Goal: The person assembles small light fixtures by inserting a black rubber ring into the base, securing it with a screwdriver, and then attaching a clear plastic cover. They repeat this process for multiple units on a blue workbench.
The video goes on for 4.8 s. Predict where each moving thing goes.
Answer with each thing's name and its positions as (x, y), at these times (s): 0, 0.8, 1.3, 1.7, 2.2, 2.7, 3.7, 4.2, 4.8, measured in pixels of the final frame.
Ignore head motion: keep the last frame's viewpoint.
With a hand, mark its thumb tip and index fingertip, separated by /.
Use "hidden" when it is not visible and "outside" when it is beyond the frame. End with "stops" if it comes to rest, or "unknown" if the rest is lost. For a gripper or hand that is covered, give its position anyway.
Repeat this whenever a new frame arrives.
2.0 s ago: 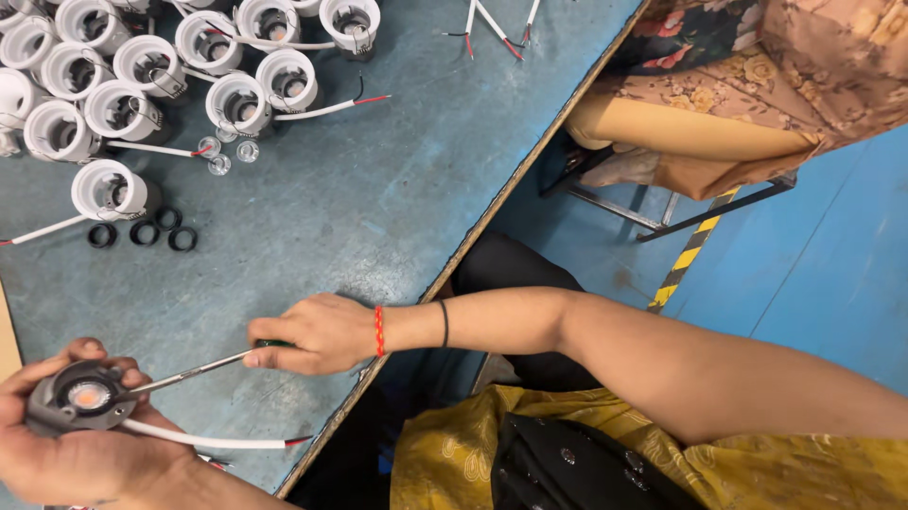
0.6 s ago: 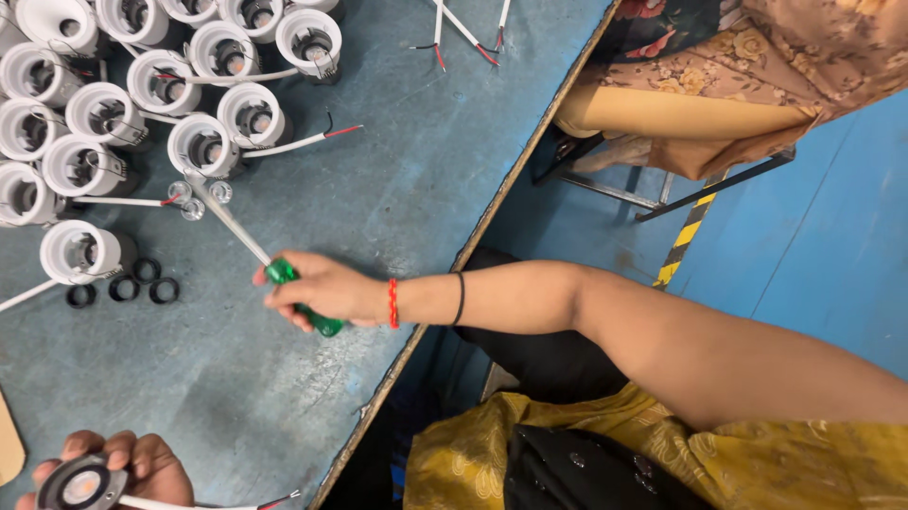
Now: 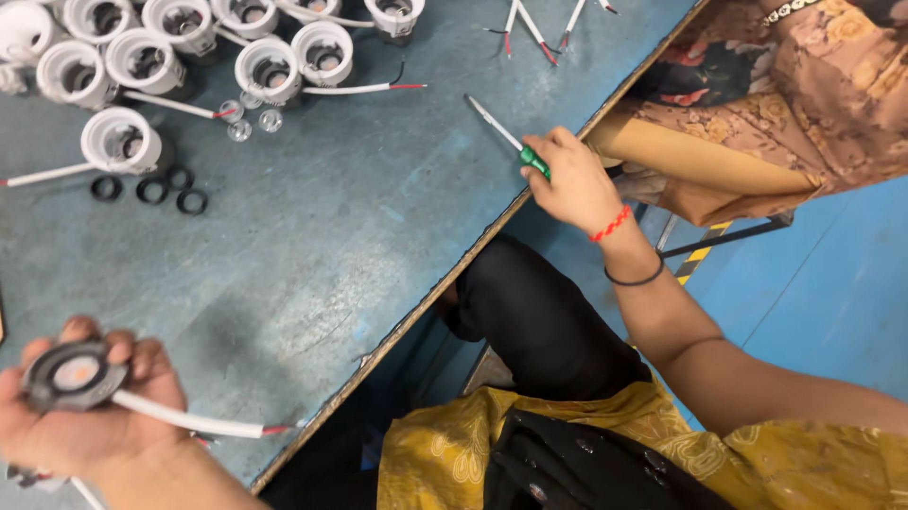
green-handled screwdriver: (516, 144) (308, 304) (301, 302) (304, 301) (274, 296) (226, 307) (500, 168) (490, 181) (485, 182)
grey light base with white cable: (74, 375) (159, 317) (160, 310) (165, 305) (131, 308) (72, 330) (410, 119) (466, 24) (489, 33)
left hand: (19, 385)/(61, 366) (68, 309)/(146, 282) (69, 305)/(144, 275) (72, 298)/(154, 266) (8, 297)/(110, 254) outside/(97, 278) (415, 97)/(418, 103) (467, 0)/(448, 10) (469, 14)/outside
right hand: (522, 169)/(519, 136) (348, 315)/(318, 287) (343, 315)/(317, 288) (338, 318)/(317, 287) (303, 303)/(308, 291) (251, 318)/(260, 309) (491, 181)/(468, 184) (483, 195)/(464, 189) (485, 192)/(464, 194)

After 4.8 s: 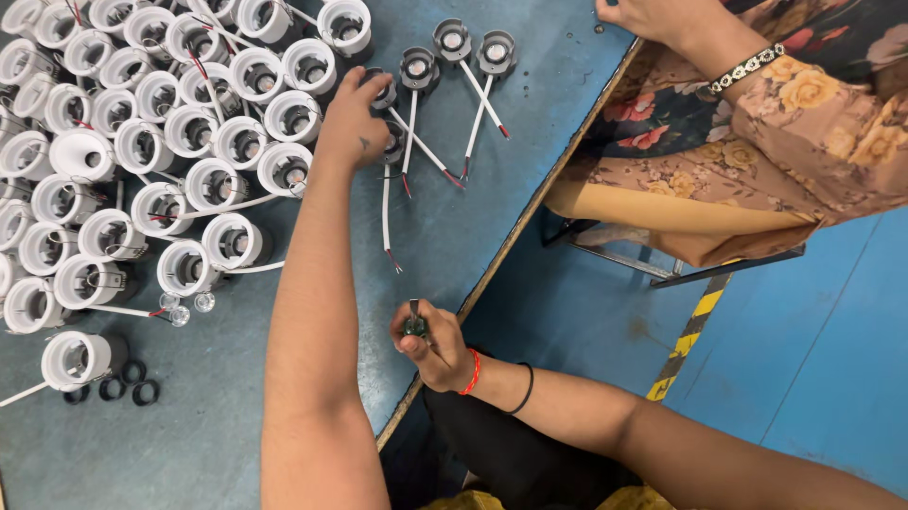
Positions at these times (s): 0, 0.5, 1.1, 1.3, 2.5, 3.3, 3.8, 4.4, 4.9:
green-handled screwdriver: (414, 320) (416, 318) (415, 316) (416, 317) (272, 462) outside stops
grey light base with white cable: (390, 142) (390, 142) (399, 132) (417, 131) outside stops
grey light base with white cable: (377, 89) (391, 99) (412, 108) stops
black rubber ring: (145, 392) (145, 392) (145, 392) (145, 392) (145, 392) (145, 392) outside outside outside
black rubber ring: (111, 388) (111, 388) (111, 388) (111, 388) (111, 388) (111, 388) outside outside outside
black rubber ring: (75, 392) (75, 392) (75, 392) (75, 392) (75, 392) (75, 392) outside outside outside
clear plastic lens: (204, 302) (204, 302) (204, 302) (204, 302) (204, 302) hidden hidden outside outside
clear plastic lens: (179, 316) (179, 316) (179, 316) (179, 316) (179, 316) hidden hidden outside outside
clear plastic lens: (169, 300) (169, 300) (169, 300) (169, 300) (169, 300) (156, 378) (148, 430) outside outside
clear plastic lens: (141, 338) (141, 338) (141, 338) (141, 338) (141, 338) hidden hidden outside outside
left hand: (374, 122)/(386, 72) (385, 83)/(354, 62) (410, 178)/(367, 68) (407, 136)/(352, 75) outside outside (151, 502)/(93, 492) outside outside
right hand: (408, 345)/(399, 333) (408, 342)/(399, 325) (410, 341)/(398, 323) (412, 340)/(397, 323) (366, 367)/(345, 346) (166, 468)/(135, 413) (176, 480)/(138, 441) outside outside

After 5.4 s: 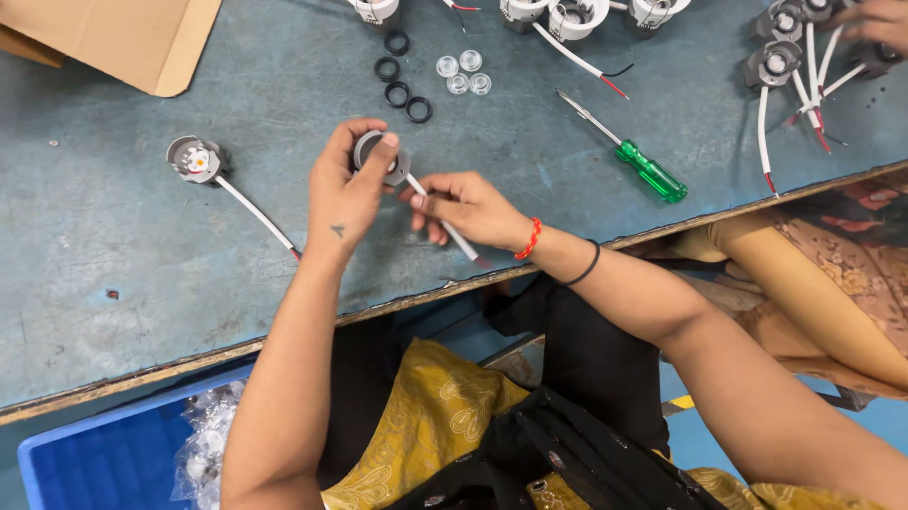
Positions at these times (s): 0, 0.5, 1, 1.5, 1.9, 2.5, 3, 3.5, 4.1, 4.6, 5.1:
grey light base with white cable: (380, 156) (387, 154) (385, 154) (369, 150) (346, 137) (377, 153) (378, 153) (383, 152) (381, 147) stops
left hand: (391, 141)/(386, 133) (388, 144)/(387, 116) (388, 143)/(393, 113) (366, 135)/(376, 114) (343, 122)/(349, 98) (377, 140)/(383, 114) (377, 139)/(383, 112) (384, 139)/(390, 112) (377, 137)/(381, 109) stops
right hand: (416, 199)/(400, 201) (431, 177)/(428, 166) (432, 171)/(424, 168) (421, 172)/(420, 158) (432, 168)/(427, 160) (428, 181)/(425, 166) (427, 175)/(423, 171) (422, 166)/(418, 167) (421, 168)/(422, 158) (421, 173)/(421, 160) (423, 171)/(414, 181)

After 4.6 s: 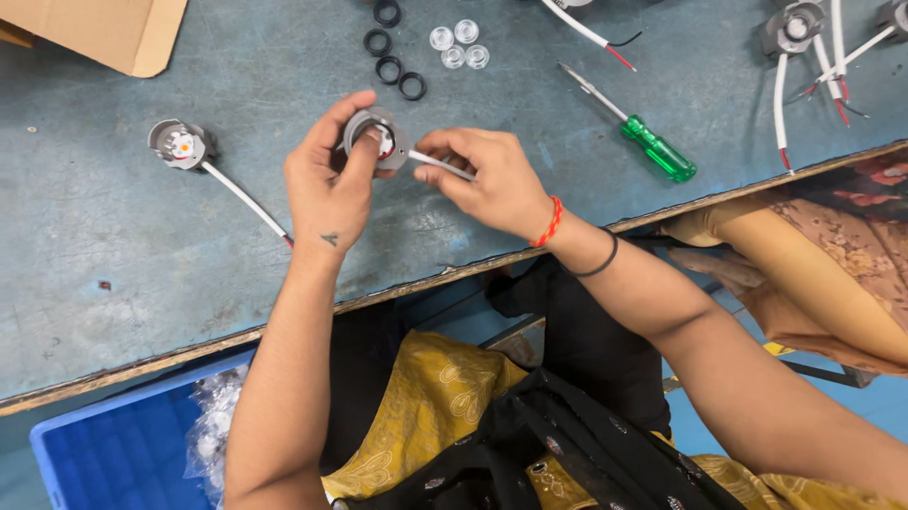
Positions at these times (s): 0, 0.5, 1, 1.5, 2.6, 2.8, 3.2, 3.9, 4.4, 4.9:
grey light base with white cable: (375, 139) (379, 138) (350, 126) outside outside outside outside outside outside outside
left hand: (375, 129)/(375, 94) (378, 129)/(381, 94) (352, 134)/(340, 92) (17, 335)/outside outside outside outside outside outside outside
right hand: (425, 168)/(424, 153) (426, 164)/(418, 174) (482, 161)/(457, 147) (523, 190)/(522, 186) (485, 255)/(482, 246) (388, 356)/(378, 348) (289, 482)/(307, 452) (264, 478)/(282, 450) (257, 469)/(272, 439) (249, 476)/(261, 445)

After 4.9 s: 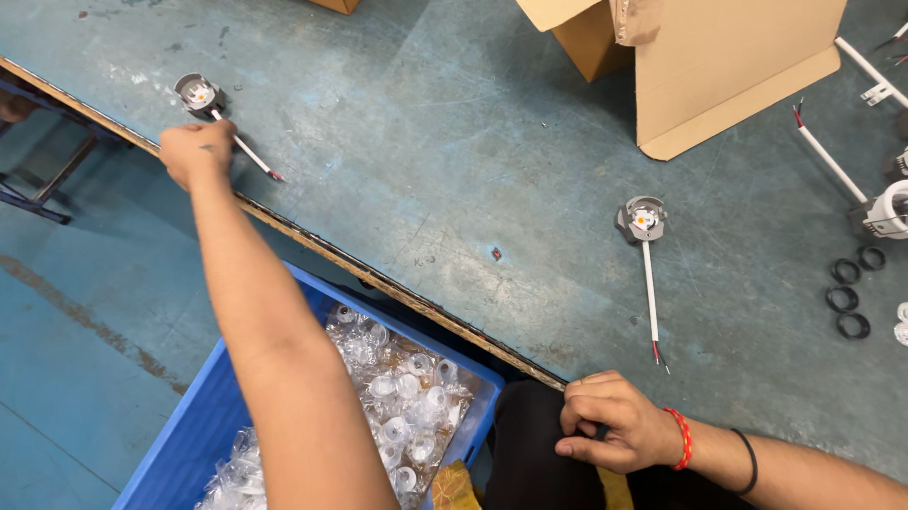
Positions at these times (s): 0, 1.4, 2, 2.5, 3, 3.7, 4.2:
grey light base with white cable: (199, 95) (162, 64) (135, 27) (148, 15) hidden hidden hidden
left hand: (230, 132)/(224, 137) (205, 106)/(190, 106) (194, 58)/(140, 52) (221, 50)/(172, 33) (184, 23)/(132, 31) (440, 143)/(388, 144) (650, 219)/(596, 158)
right hand: (561, 451)/(584, 436) (566, 453)/(580, 435) (685, 472)/(688, 474) unknown

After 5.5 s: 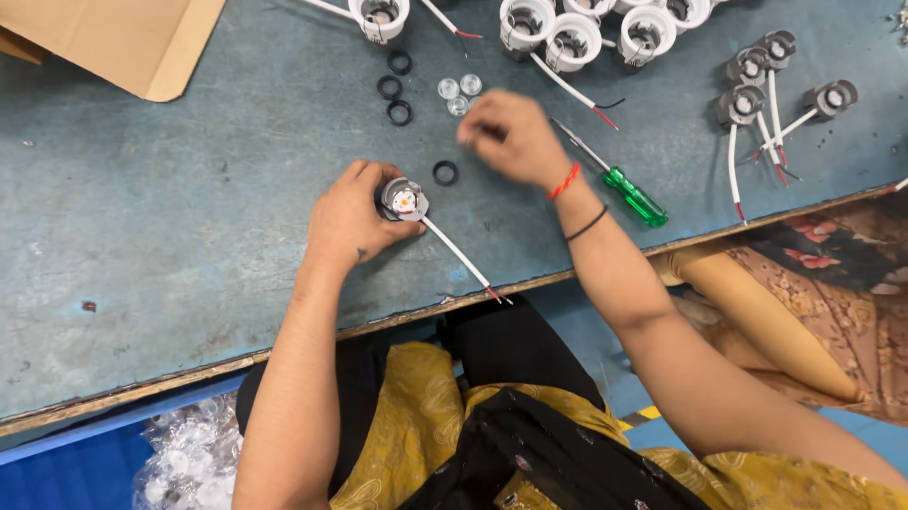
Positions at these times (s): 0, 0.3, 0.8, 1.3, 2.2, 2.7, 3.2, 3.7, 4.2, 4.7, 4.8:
grey light base with white cable: (403, 200) (406, 199) (409, 198) (407, 189) (410, 186) (407, 187) (405, 180) (406, 176) stops
black rubber ring: (445, 173) (445, 173) (445, 173) (445, 173) (445, 173) (443, 165) (476, 170) (475, 169) (466, 173) (416, 171) (416, 170)
clear plastic lens: hidden (474, 104) (417, 168) (381, 212) (391, 208) (389, 212) (381, 217) (381, 209) (389, 204) (382, 204) (380, 203)
left hand: (417, 231)/(397, 181) (418, 231)/(405, 180) (419, 228)/(408, 174) (418, 220)/(403, 166) (421, 221)/(406, 163) (417, 222)/(406, 163) (414, 215)/(403, 156) (415, 213)/(404, 154) (420, 212)/(411, 151) (413, 214)/(404, 150) (412, 213)/(404, 150)
right hand: (465, 139)/(467, 132) (477, 114)/(485, 93) (440, 164)/(442, 149) (433, 197)/(419, 192) (436, 188)/(416, 187) (444, 181)/(436, 152) (483, 159)/(480, 144) (480, 184)/(472, 156) (472, 188)/(466, 158) (426, 187)/(413, 160) (427, 186)/(412, 160)

